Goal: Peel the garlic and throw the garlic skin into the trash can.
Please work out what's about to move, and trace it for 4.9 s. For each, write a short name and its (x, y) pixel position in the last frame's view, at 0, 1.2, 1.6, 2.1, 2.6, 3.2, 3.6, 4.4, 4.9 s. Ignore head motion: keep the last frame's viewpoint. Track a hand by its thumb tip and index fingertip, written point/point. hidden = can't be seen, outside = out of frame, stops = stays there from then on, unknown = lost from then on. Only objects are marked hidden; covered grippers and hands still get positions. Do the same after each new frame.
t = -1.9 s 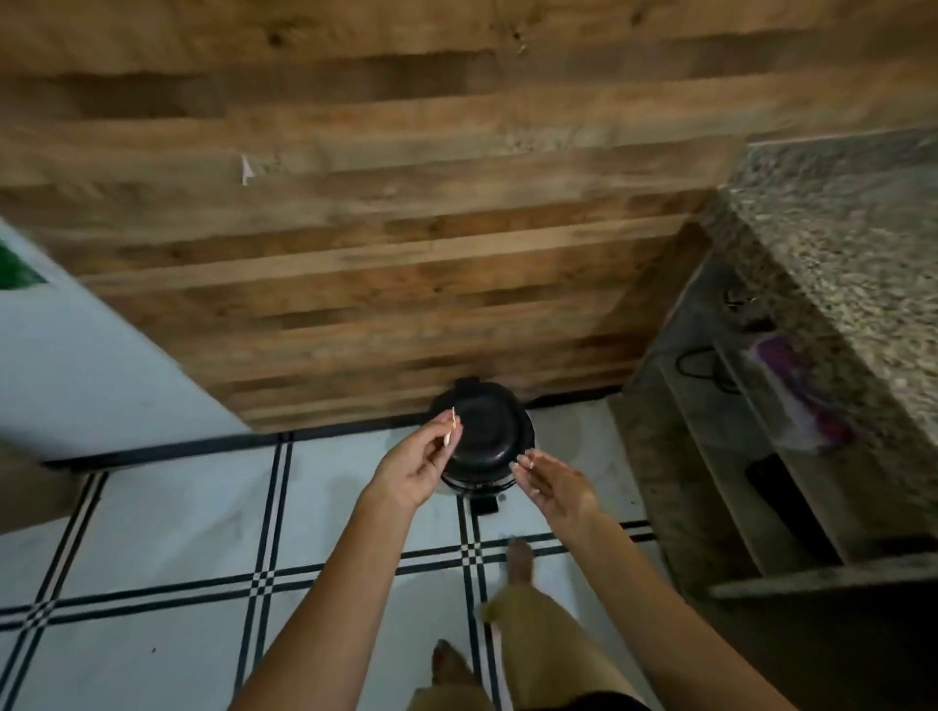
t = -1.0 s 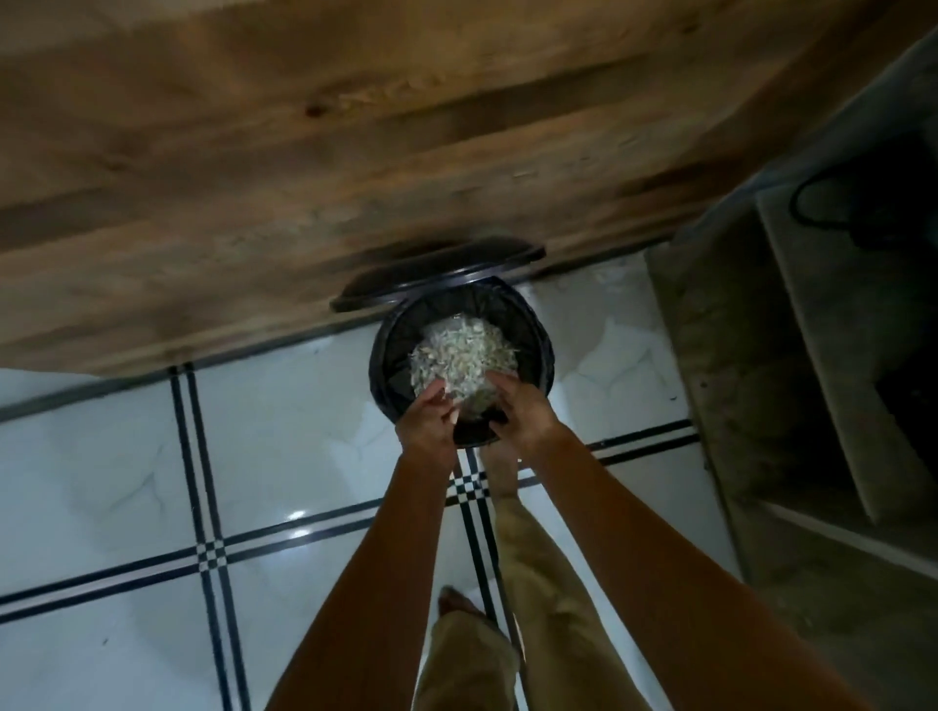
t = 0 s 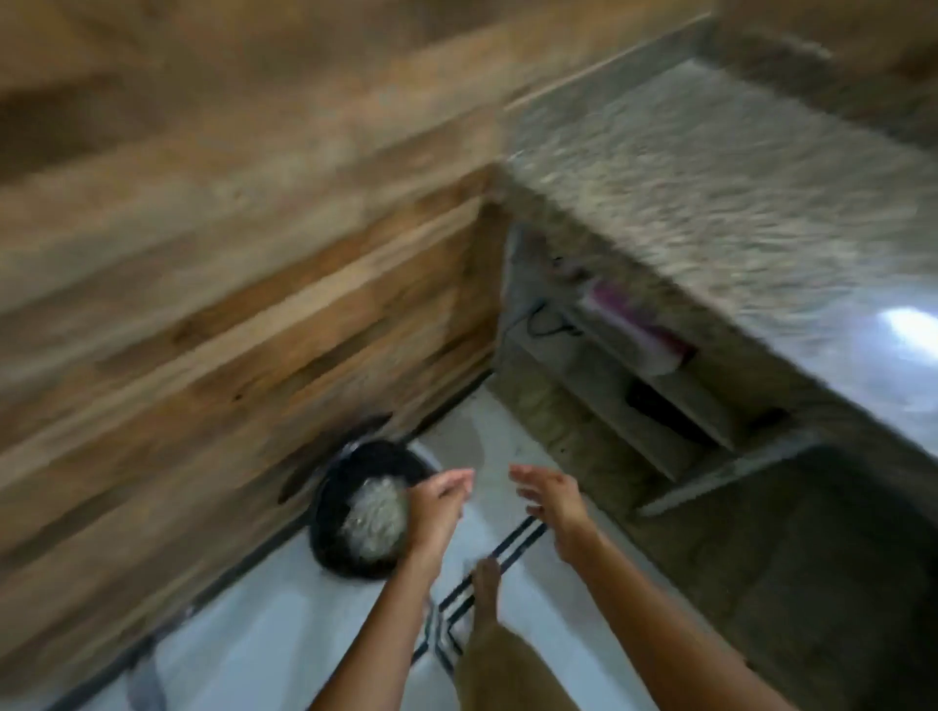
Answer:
left hand: (466, 486)/(473, 475) outside outside outside outside outside outside outside outside
right hand: (519, 473)/(508, 473) outside outside outside outside outside outside outside outside

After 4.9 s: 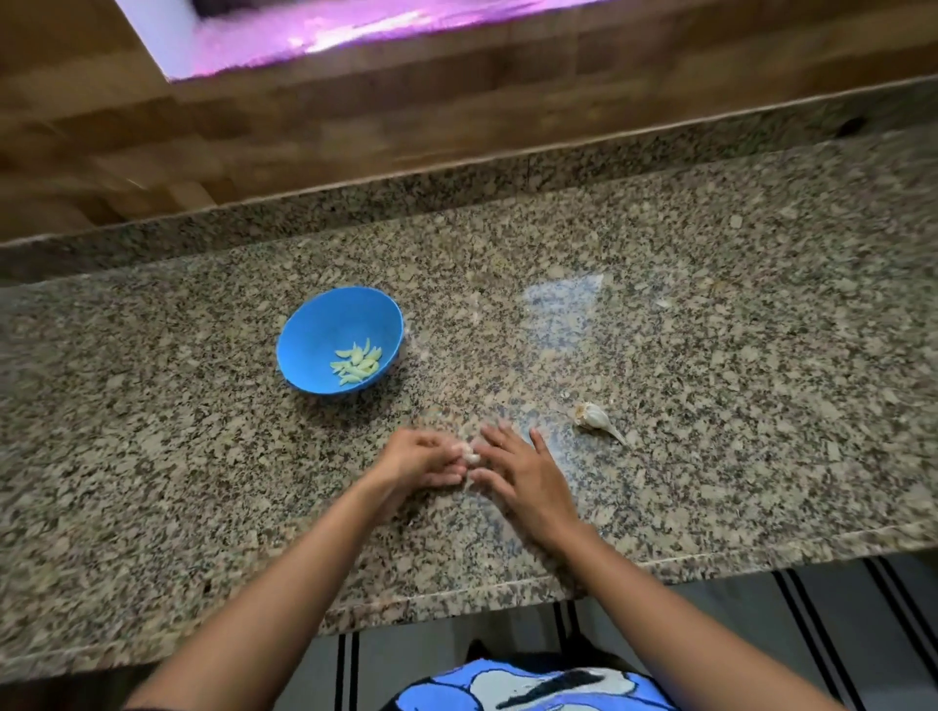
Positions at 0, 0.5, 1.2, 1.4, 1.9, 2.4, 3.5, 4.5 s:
garlic clove: (467, 454) (461, 445) (490, 423) (510, 417) (514, 435) (520, 439) (509, 447) (497, 437)
left hand: (461, 453)/(465, 457) (465, 447)/(463, 443) (480, 418)/(486, 417) (477, 427)/(483, 418) (503, 432)/(500, 431) (502, 428)/(496, 440) (503, 437)/(497, 447) (478, 442)/(483, 427)
right hand: (469, 464)/(469, 435) (539, 438)/(532, 417) (494, 425)/(483, 431) (515, 423)/(504, 426) (523, 441)/(516, 451) (522, 443)/(515, 449) (509, 453)/(504, 460) (500, 435)/(490, 449)

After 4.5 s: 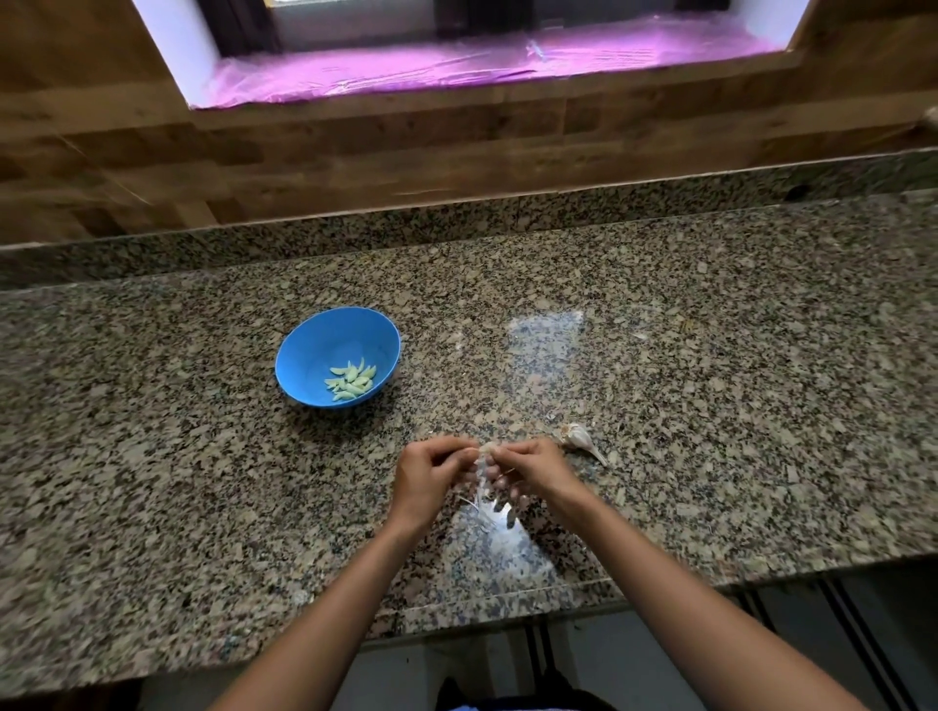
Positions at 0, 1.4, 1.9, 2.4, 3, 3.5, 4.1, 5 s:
garlic clove: (488, 453) (491, 449) (496, 445) (489, 459) (499, 464) (488, 468) (490, 462) (379, 463)
left hand: (470, 457)/(475, 444) (484, 449)/(483, 473) (481, 447)/(487, 451) (474, 462)/(481, 474) (489, 466)/(492, 444) (483, 468)/(490, 461) (459, 461)/(463, 443) (459, 478)/(431, 440)
right hand: (491, 452)/(481, 465) (500, 452)/(497, 461) (500, 445)/(496, 465) (495, 459)/(488, 466) (501, 468)/(494, 475) (485, 466)/(483, 482) (492, 462)/(489, 472) (569, 464)/(559, 487)

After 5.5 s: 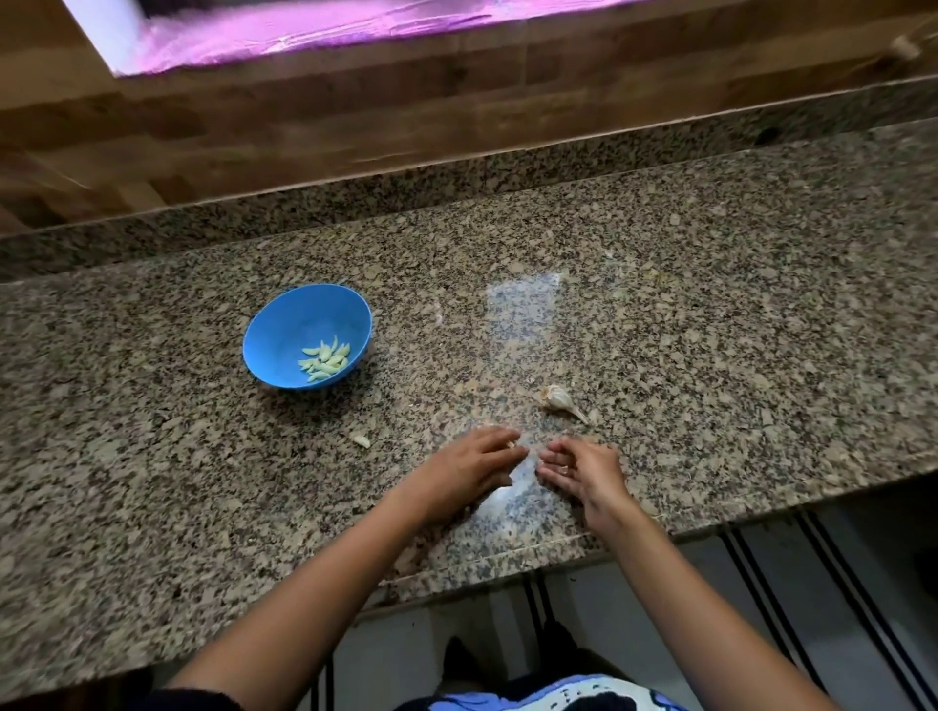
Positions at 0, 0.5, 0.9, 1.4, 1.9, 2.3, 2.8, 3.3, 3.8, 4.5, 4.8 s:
handful of garlic skins: (520, 434) (527, 449) (534, 461) (581, 468) (512, 477) (499, 483) (482, 492) (584, 492) (474, 499) outside outside
left hand: (516, 471)/(532, 439) (500, 456)/(514, 436) (446, 505)/(409, 439) (505, 522)/(536, 487) (438, 525)/(446, 520) (478, 485)/(486, 459) (403, 483)/(410, 442) (536, 494)/(550, 449) (393, 541)/(405, 529) outside outside
right hand: (560, 442)/(547, 448) (496, 435)/(476, 437) (534, 425)/(527, 446) (593, 434)/(579, 446) (519, 442)/(506, 455) (480, 452)/(461, 460) (476, 452)/(465, 456) (591, 449)/(582, 454) (478, 458)/(469, 471) outside outside

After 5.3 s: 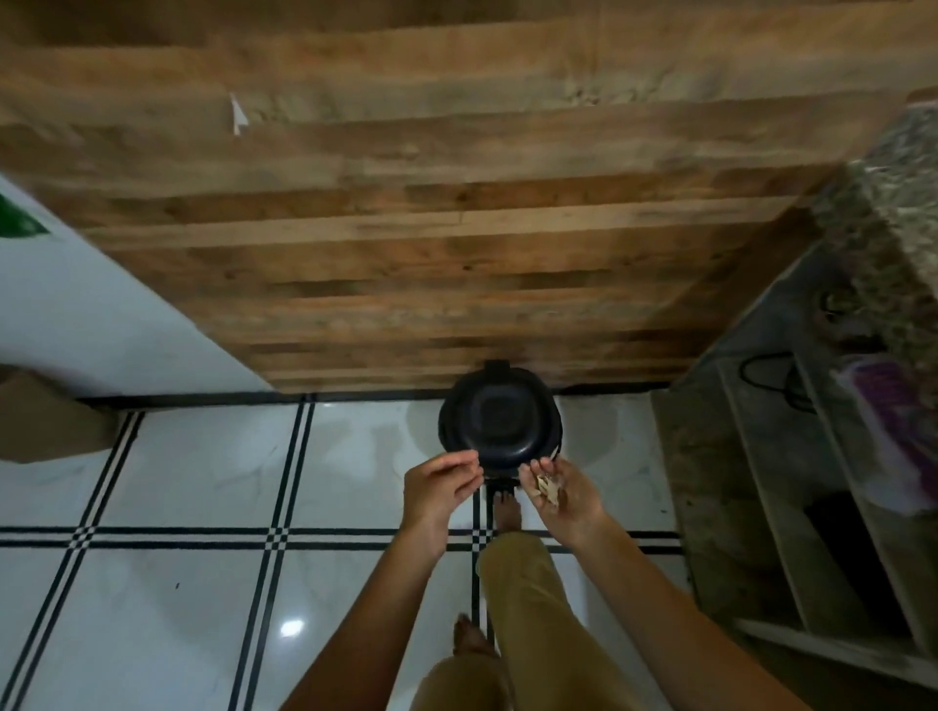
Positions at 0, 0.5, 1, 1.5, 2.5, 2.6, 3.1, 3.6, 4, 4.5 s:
handful of garlic skins: (548, 485) (524, 443) hidden hidden hidden hidden hidden hidden hidden hidden
left hand: (476, 468)/(481, 456) (482, 431)/(488, 424) (478, 396)/(487, 409) (733, 478)/(737, 475) outside outside outside outside outside outside
right hand: (548, 461)/(540, 458) (537, 435)/(525, 438) (535, 407)/(524, 410) (845, 534)/(852, 510) unknown

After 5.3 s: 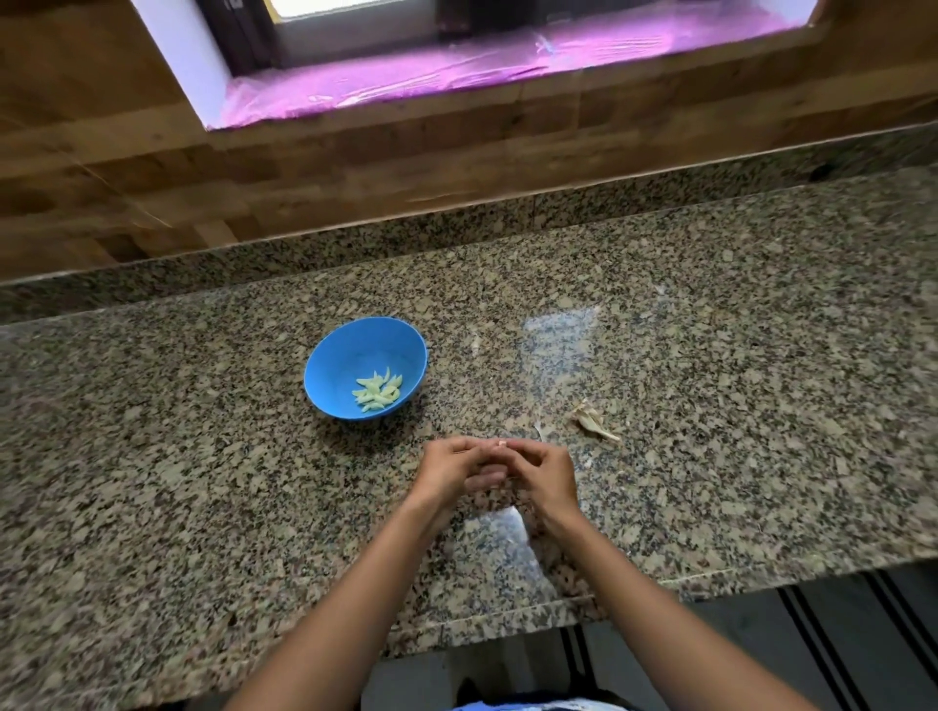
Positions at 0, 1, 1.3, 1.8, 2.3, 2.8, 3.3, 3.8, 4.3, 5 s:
garlic clove: (498, 444) (470, 465) (470, 480) (525, 465) (485, 478) (456, 455) (477, 470) (479, 466) (476, 475) (476, 455)
left hand: (497, 447)/(502, 451) (446, 501)/(441, 499) (414, 617)/(402, 607) (486, 484)/(491, 485) (476, 474)/(474, 493) (452, 446)/(460, 471) (479, 475)/(482, 468) (467, 462)/(469, 465) (473, 475)/(474, 490) (469, 461)/(482, 473)
right hand: (491, 450)/(489, 442) (473, 469)/(464, 477) (468, 483)/(459, 486) (523, 464)/(514, 481) (484, 486)/(482, 493) (489, 500)/(497, 463) (477, 477)/(469, 472) (487, 465)/(481, 474) (482, 467)/(478, 472) (479, 451)/(477, 470)

